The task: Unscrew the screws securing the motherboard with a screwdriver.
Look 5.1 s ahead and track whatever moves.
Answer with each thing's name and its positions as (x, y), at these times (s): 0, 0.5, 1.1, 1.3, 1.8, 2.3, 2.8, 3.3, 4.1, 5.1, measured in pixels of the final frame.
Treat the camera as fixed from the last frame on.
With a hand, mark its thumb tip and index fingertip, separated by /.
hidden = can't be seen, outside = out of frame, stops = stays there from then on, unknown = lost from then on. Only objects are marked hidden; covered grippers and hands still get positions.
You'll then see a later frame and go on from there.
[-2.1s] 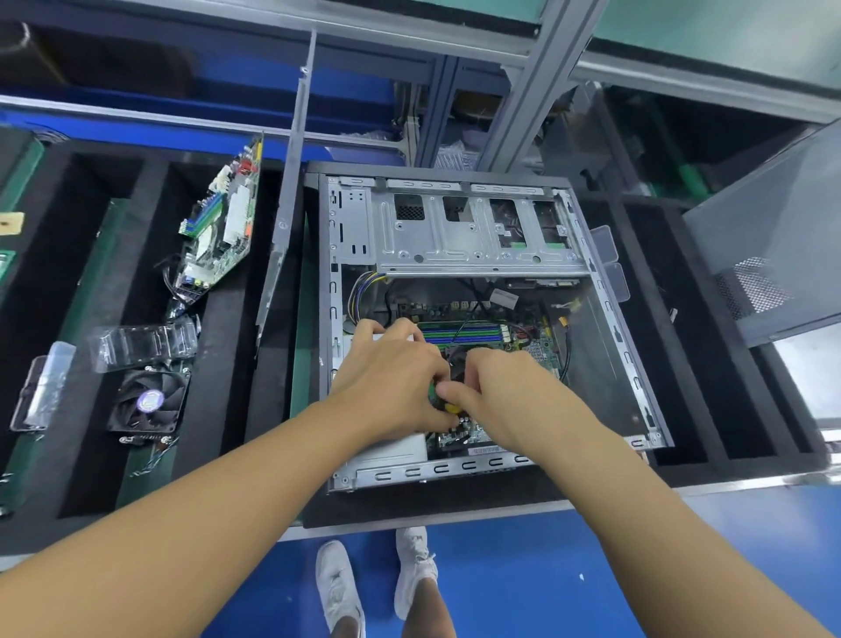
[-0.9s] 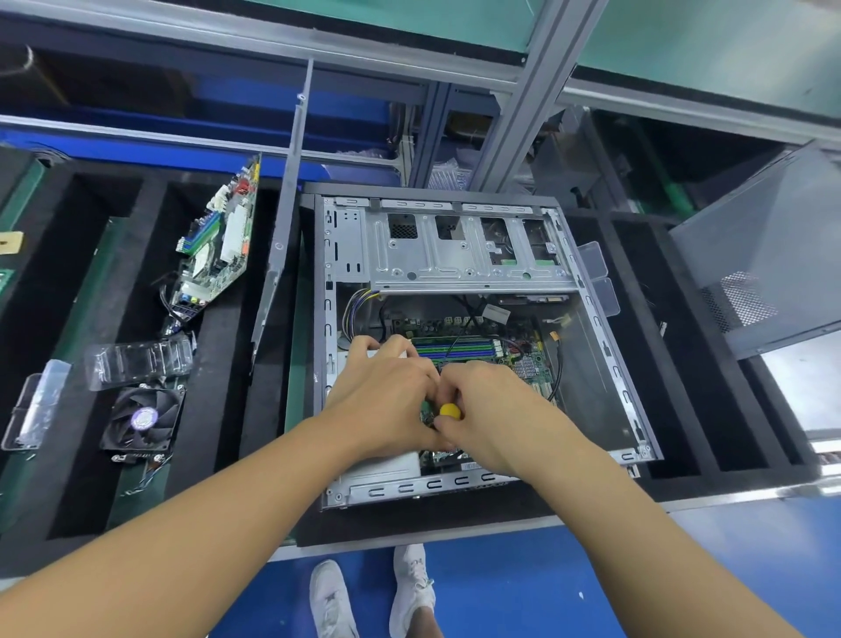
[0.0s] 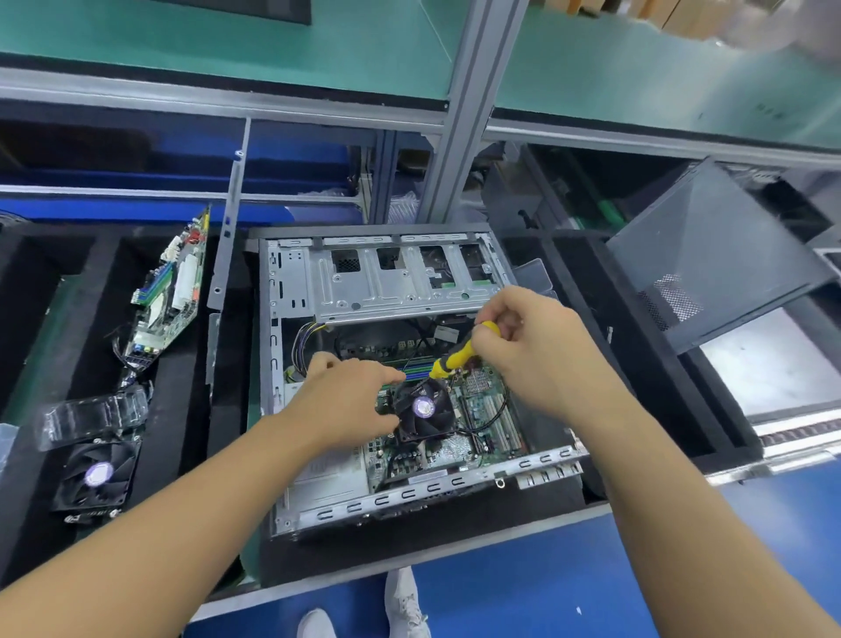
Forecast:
yellow and black screwdriver: (459, 358) (509, 345) (642, 319) (718, 325) (746, 350) (668, 273) (533, 338) (527, 327) (486, 339) (486, 341)
left hand: (399, 410)/(408, 369) (432, 393)/(431, 378) (531, 348)/(544, 350) (599, 359)/(609, 361) (613, 391)/(621, 405) (555, 341)/(575, 355) (466, 384)/(473, 396) (451, 366)/(433, 369) (447, 358)/(466, 344) (454, 368)/(458, 350)
right hand: (479, 332)/(479, 335) (539, 320)/(538, 324) (677, 291)/(683, 308) (733, 322)/(747, 323) (754, 346)/(768, 348) (693, 251)/(696, 271) (531, 294)/(550, 316) (520, 318)/(534, 320) (481, 328)/(487, 324) (481, 333)/(484, 329)

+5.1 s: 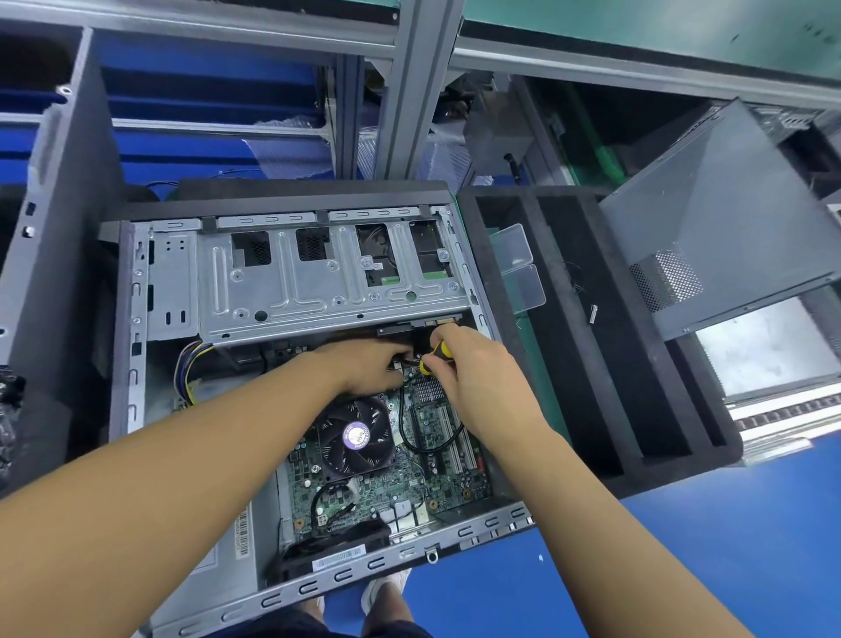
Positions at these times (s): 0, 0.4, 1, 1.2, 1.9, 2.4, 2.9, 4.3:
yellow and black screwdriver: (434, 359) (432, 356) (417, 359) (419, 343) (423, 348) (425, 342) stops
left hand: (404, 373)/(412, 347) (411, 349)/(395, 344) (415, 372)/(422, 353) (417, 370)/(420, 371) (424, 372)/(423, 361) (423, 372)/(428, 364) (425, 372)/(424, 367) (430, 372)/(415, 373)
right hand: (427, 350)/(433, 342) (413, 349)/(445, 354) (447, 360)/(417, 350) (398, 341)/(413, 336) (434, 340)/(416, 322) (444, 340)/(420, 320) (438, 332)/(422, 318) (415, 328)/(434, 317)

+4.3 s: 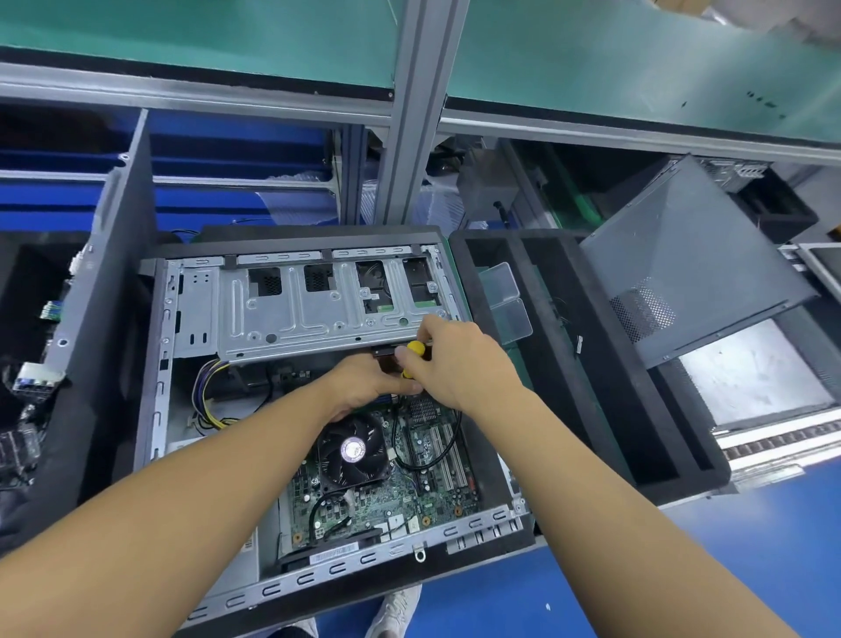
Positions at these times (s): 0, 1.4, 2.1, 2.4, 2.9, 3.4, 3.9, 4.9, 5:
yellow and black screwdriver: (413, 359) (417, 359) (420, 354) (422, 353) (421, 356) (421, 354) (418, 355) (441, 361) (444, 358)
left hand: (421, 391)/(407, 391) (418, 391)/(423, 376) (416, 393)/(406, 387) (419, 397)/(418, 386) (420, 400)/(419, 386) (414, 396)/(404, 394) (410, 398)/(385, 400) (393, 401)/(400, 383) (401, 409)/(400, 387)
right hand: (405, 347)/(423, 339) (425, 357)/(409, 343) (409, 352)/(410, 343) (416, 352)/(425, 343) (415, 353)/(422, 346) (417, 353)/(416, 347) (413, 359)/(416, 356) (442, 349)/(449, 343) (446, 343)/(452, 338)

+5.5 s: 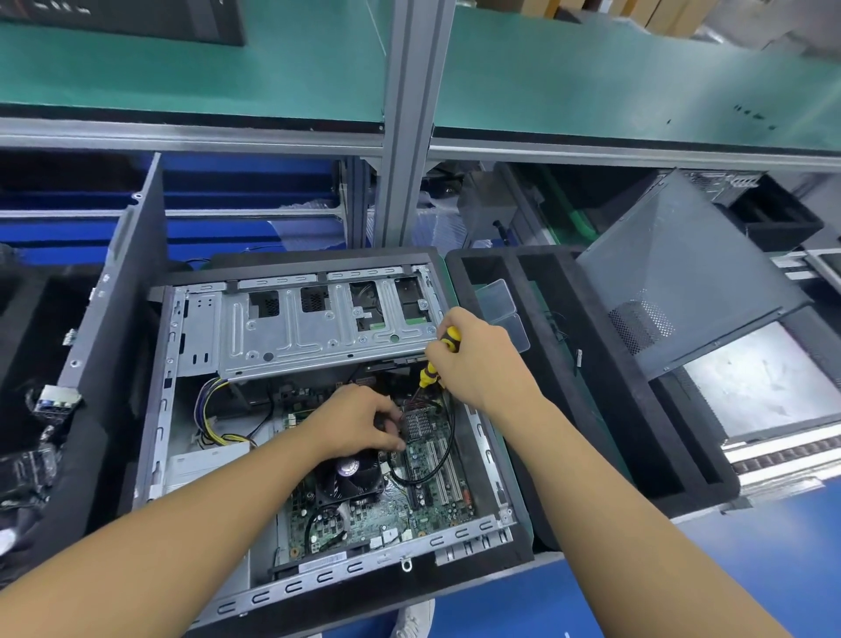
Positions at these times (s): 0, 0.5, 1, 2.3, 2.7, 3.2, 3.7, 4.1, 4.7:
yellow and black screwdriver: (435, 364) (477, 355) (653, 339) (535, 314) (461, 357) (455, 375) (444, 380) stops
left hand: (408, 448)/(403, 434) (424, 416)/(430, 431) (551, 402)/(567, 419) (453, 322)/(467, 338) (421, 400)/(409, 411) (407, 414)/(425, 388) (418, 417)/(434, 374) (400, 380)/(396, 402) (396, 392)/(395, 402)
right hand: (438, 339)/(442, 339) (484, 325)/(496, 332) (655, 328)/(675, 336) (541, 293)/(554, 313) (461, 337)/(478, 343) (449, 363)/(465, 364) (430, 381)/(444, 373) (432, 381)/(442, 376) (428, 384)/(441, 381)

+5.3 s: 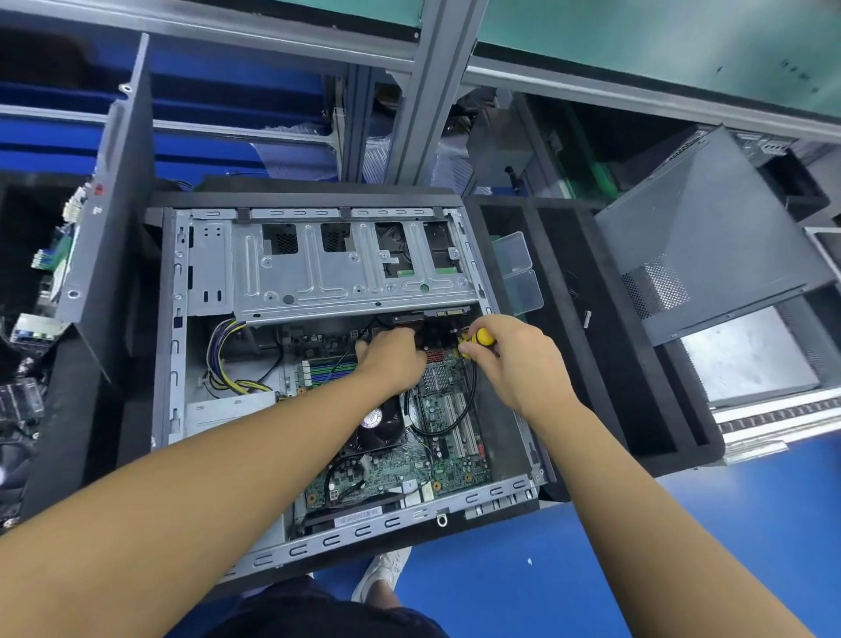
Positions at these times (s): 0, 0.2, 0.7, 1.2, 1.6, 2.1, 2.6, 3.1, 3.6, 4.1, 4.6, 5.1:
left hand: (417, 345)/(416, 354) (416, 345)/(415, 353) (415, 347)/(418, 352) (426, 357)/(439, 334) (426, 359)/(442, 340) (424, 359)/(441, 343) (433, 362)/(453, 345) (458, 362)/(457, 366) (459, 357)/(466, 353) (464, 361)/(464, 359) (469, 359)/(475, 356) (456, 360)/(462, 351)
right hand: (463, 341)/(471, 336) (462, 341)/(473, 337) (462, 338)/(475, 337) (462, 338)/(474, 333) (461, 339)/(473, 334) (461, 339)/(474, 335) (461, 340)/(474, 335) (455, 336)/(479, 337) (465, 329)/(482, 323) (456, 318)/(482, 314) (474, 334)/(469, 326) (482, 326)/(469, 322)

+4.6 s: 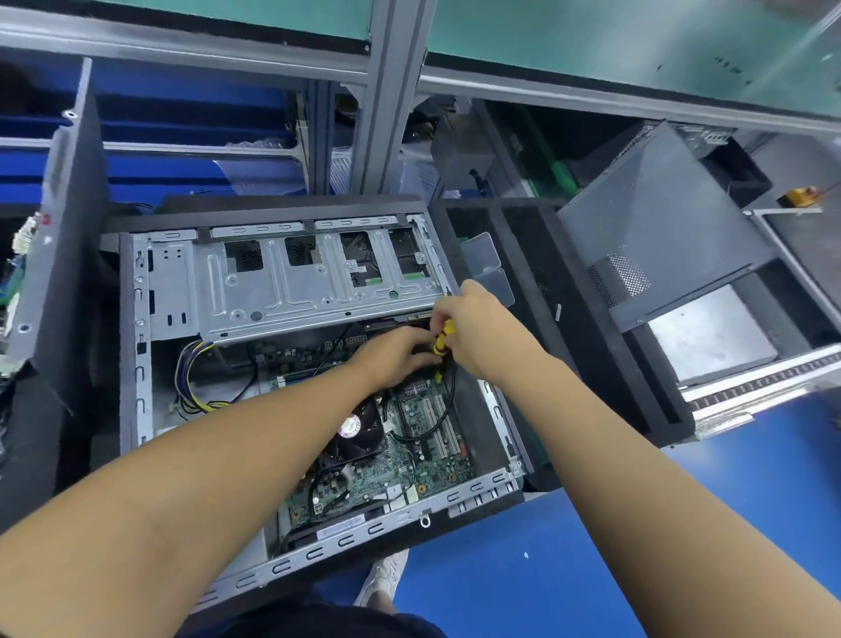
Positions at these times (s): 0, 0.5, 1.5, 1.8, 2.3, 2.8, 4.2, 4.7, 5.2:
left hand: (443, 360)/(449, 357) (431, 362)/(437, 353) (439, 364)/(437, 361) (440, 362)/(449, 351) (442, 362)/(452, 345) (437, 361)/(443, 353) (440, 359)/(437, 351) (432, 365)/(435, 351) (395, 350)/(416, 348)
right hand: (445, 335)/(439, 328) (452, 327)/(439, 323) (445, 341)/(438, 321) (442, 323)/(450, 316) (433, 319)/(454, 321) (426, 322)/(451, 317) (444, 331)/(434, 323) (442, 322)/(443, 313) (424, 324)/(437, 334)

